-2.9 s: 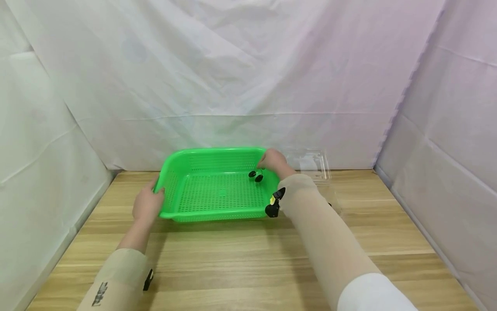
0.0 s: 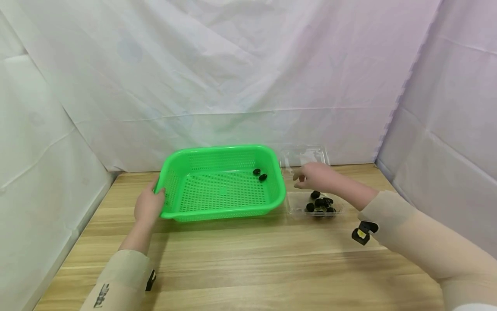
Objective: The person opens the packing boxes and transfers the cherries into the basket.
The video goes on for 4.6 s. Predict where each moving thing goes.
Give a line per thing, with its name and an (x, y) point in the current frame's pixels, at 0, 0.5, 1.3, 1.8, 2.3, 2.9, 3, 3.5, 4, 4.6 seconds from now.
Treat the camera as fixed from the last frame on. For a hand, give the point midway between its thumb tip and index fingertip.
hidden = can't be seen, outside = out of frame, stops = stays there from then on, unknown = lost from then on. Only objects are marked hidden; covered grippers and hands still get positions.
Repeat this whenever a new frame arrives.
pair of dark cherries: (329, 206) (329, 206) (329, 206) (329, 206) (328, 205) (323, 198) (320, 195) (301, 180) (291, 177) (275, 175)
right hand: (295, 186) (307, 193) (329, 205) (336, 203) (334, 201) (328, 192) (325, 189) (311, 178) (300, 175) (282, 173)

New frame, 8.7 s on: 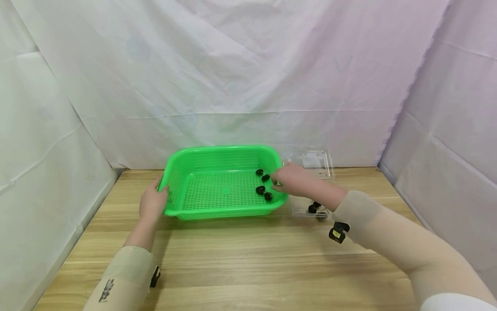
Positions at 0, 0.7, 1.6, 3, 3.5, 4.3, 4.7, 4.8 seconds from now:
pair of dark cherries: (316, 212) (316, 212) (316, 212) (317, 211) (315, 207) (312, 195) (302, 186) (300, 184)
right hand: (275, 190) (297, 192) (316, 191) (327, 210) (326, 209) (328, 193) (320, 186) (318, 184)

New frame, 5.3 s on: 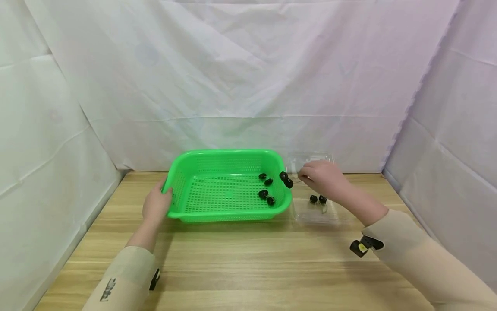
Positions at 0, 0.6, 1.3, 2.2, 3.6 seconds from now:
pair of dark cherries: (287, 180) (262, 182) (252, 193) (252, 200) hidden
right hand: (301, 179) (275, 184) (262, 194) (265, 196) unknown

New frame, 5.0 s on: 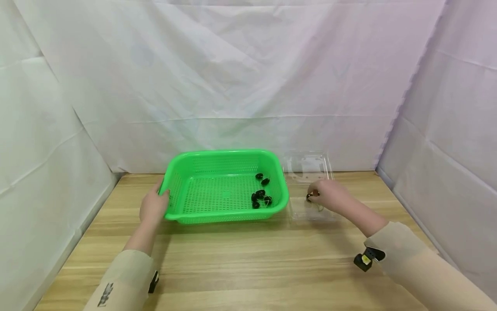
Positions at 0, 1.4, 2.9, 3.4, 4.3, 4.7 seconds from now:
pair of dark cherries: (311, 197) (313, 198) (309, 200) (305, 191) (286, 182) (272, 184)
right hand: (310, 199) (324, 212) (317, 198) (312, 187) (293, 176) (278, 177)

